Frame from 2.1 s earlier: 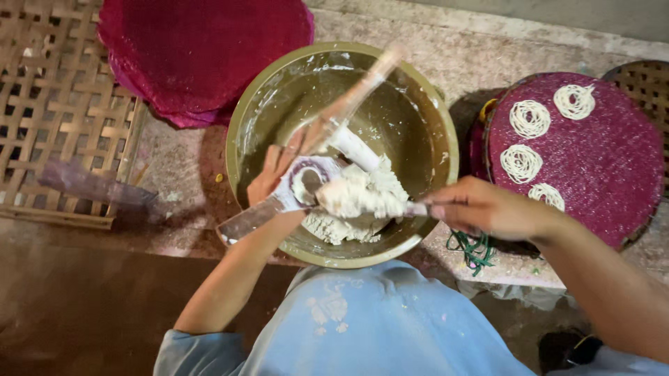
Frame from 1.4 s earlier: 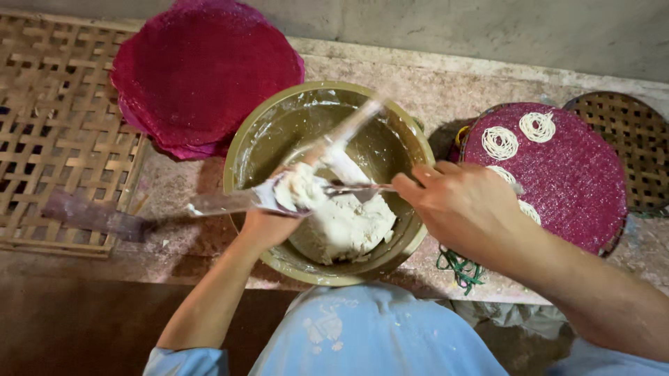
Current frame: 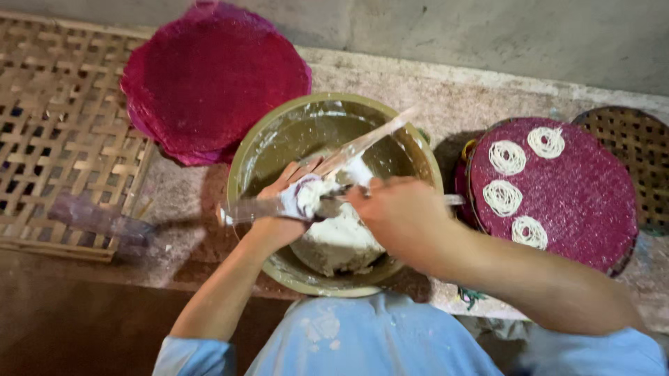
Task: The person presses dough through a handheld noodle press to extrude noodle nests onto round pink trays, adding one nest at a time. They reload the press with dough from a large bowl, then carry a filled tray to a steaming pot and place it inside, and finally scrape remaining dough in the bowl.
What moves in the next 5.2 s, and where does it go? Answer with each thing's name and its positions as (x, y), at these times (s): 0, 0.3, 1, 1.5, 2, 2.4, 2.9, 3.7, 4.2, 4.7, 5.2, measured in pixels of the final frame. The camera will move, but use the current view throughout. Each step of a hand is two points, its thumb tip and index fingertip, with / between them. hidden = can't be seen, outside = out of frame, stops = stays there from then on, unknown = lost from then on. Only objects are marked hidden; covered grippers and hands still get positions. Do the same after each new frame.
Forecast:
wooden handheld noodle press: (308, 192) (281, 173) (294, 156) (402, 195) (561, 275) (654, 234) (651, 239) (652, 225) (623, 211) (619, 217) (600, 181)
narrow dough spatula: (355, 194) (367, 185) (336, 201) (337, 225) (338, 249) stops
left hand: (324, 203)/(327, 162) (302, 188)/(296, 148) (300, 169)/(274, 121) (366, 240)/(373, 238) (530, 275)/(552, 242) (656, 284)/(662, 237) (570, 169)/(593, 183) (567, 155)/(588, 169) (548, 208)/(546, 190) (552, 147)/(583, 142) (514, 121)/(534, 137)
right hand: (382, 213)/(369, 199) (396, 206)/(371, 185) (354, 220)/(343, 195) (460, 199)/(461, 130) (664, 318)/outside outside/(654, 261) outside outside outside/(658, 259) outside/(639, 267) (642, 195)/(638, 228)

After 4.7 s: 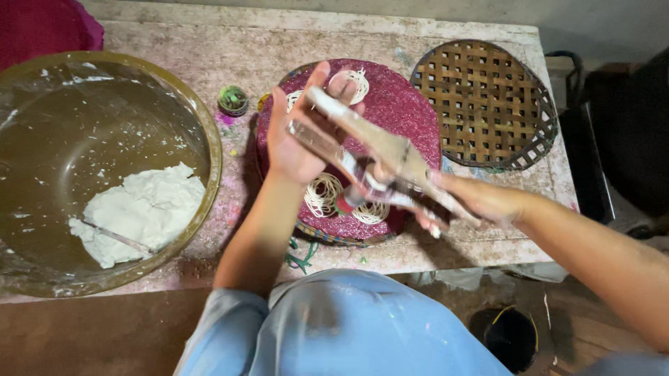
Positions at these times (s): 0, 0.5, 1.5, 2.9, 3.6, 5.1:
wooden handheld noodle press: (378, 162) (367, 125) (380, 103) (391, 86) (417, 57) (417, 130)
left hand: (280, 91)/(321, 82) (261, 65)/(288, 82) (332, 118)/(352, 115) (307, 24)/(330, 44) (357, 75)/(359, 59) (346, 74)/(369, 89)
right hand: (437, 174)/(423, 210) (406, 135)/(422, 170) (426, 125)/(418, 132) (427, 95)/(434, 122) (451, 87)/(448, 109) (462, 148)/(461, 161)

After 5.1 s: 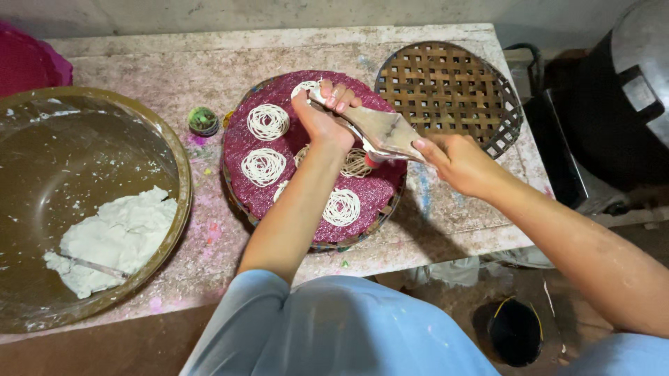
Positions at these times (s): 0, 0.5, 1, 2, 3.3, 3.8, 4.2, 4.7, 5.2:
wooden handheld noodle press: (376, 131) (384, 139) (436, 98) (16, 265) outside outside outside outside (30, 239)
narrow dough spatula: (92, 265) (92, 265) (92, 265) (92, 265) (92, 265) (72, 260) (91, 239) (63, 258) (3, 255)
left hand: (303, 84)/(326, 96) (337, 142)/(349, 146) (356, 153)/(365, 109) outside outside outside outside outside (49, 249)/(35, 218)
right hand: (419, 143)/(423, 155) (429, 157)/(418, 172) (461, 145)/(443, 159) (97, 224)/(74, 211) (266, 163)/(261, 153) (92, 261)/(90, 241) (106, 242)/(110, 232) (80, 254)/(88, 252) (34, 244)/(31, 240)

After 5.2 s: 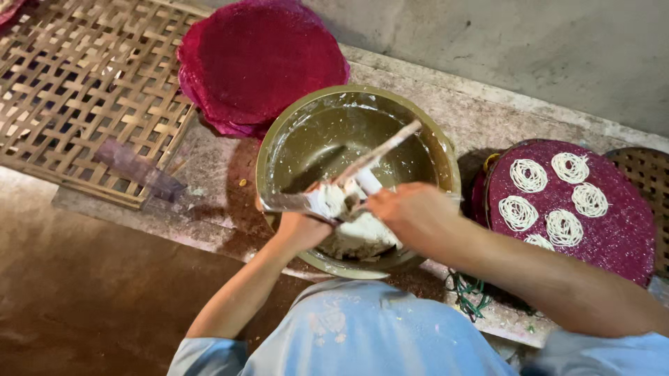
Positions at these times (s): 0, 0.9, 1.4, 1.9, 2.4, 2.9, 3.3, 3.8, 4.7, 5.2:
wooden handheld noodle press: (329, 195) (335, 177) (330, 175) (318, 163) (322, 133) (291, 108) (466, 223) (646, 287) (662, 227) (668, 229)
narrow dough spatula: (361, 208) (358, 189) (373, 191) (390, 183) (384, 178) (366, 218) (331, 229) stops
left hand: (339, 209)/(338, 181) (345, 202)/(341, 170) (341, 186)/(335, 151) (332, 179)/(329, 150) (327, 156)/(324, 118) (312, 138)/(296, 114) (424, 262)/(439, 241) (632, 316)/(652, 288) (606, 152)/(620, 162) (606, 151)/(618, 161)
right hand: (391, 210)/(384, 205) (387, 201)/(379, 192) (401, 202)/(394, 195) (414, 198)/(408, 184) (386, 206)/(382, 189) (376, 225)/(362, 204) (570, 187)/(525, 143) outside outside outside

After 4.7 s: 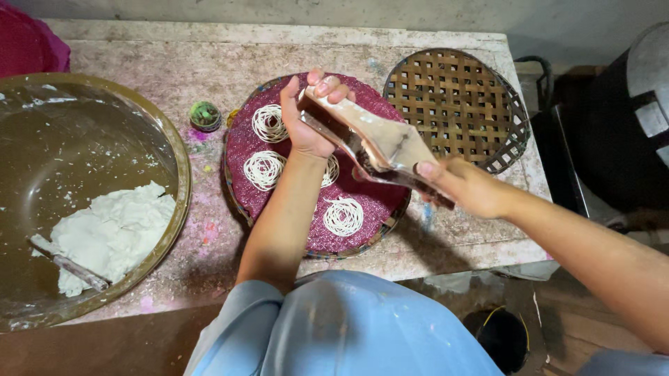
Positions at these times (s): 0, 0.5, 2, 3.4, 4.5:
wooden handheld noodle press: (376, 144) (381, 145) (398, 99) (470, 91) (333, 132)
left hand: (296, 81)/(313, 88) (299, 79)/(316, 87) (316, 32)/(340, 48) (342, 106)/(342, 76) outside
right hand: (427, 166)/(434, 203) (427, 161)/(434, 197) (437, 120)/(442, 154) (492, 131)/(464, 136) (356, 177)/(344, 151)

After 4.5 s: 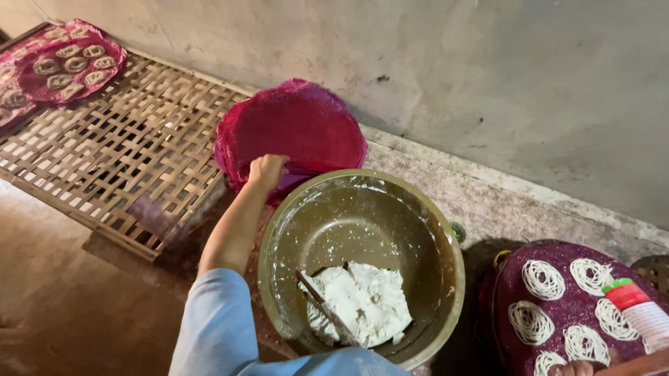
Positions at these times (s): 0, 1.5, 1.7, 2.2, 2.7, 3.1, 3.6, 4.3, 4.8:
wooden handheld noodle press: (640, 329) outside outside outside (614, 354) (618, 354) (605, 333) outside (327, 334)
round pink mesh sheet: (293, 136) (565, 320) (566, 323) (587, 332) stops
left hand: (292, 165)/(295, 157) outside outside (534, 270)/(575, 300) (517, 259)/(543, 287) (527, 261)/(552, 289) (536, 292)/(543, 305) outside (291, 309)/(307, 295)
right hand: outside/(641, 352) outside outside outside outside outside outside outside outside/(441, 359)

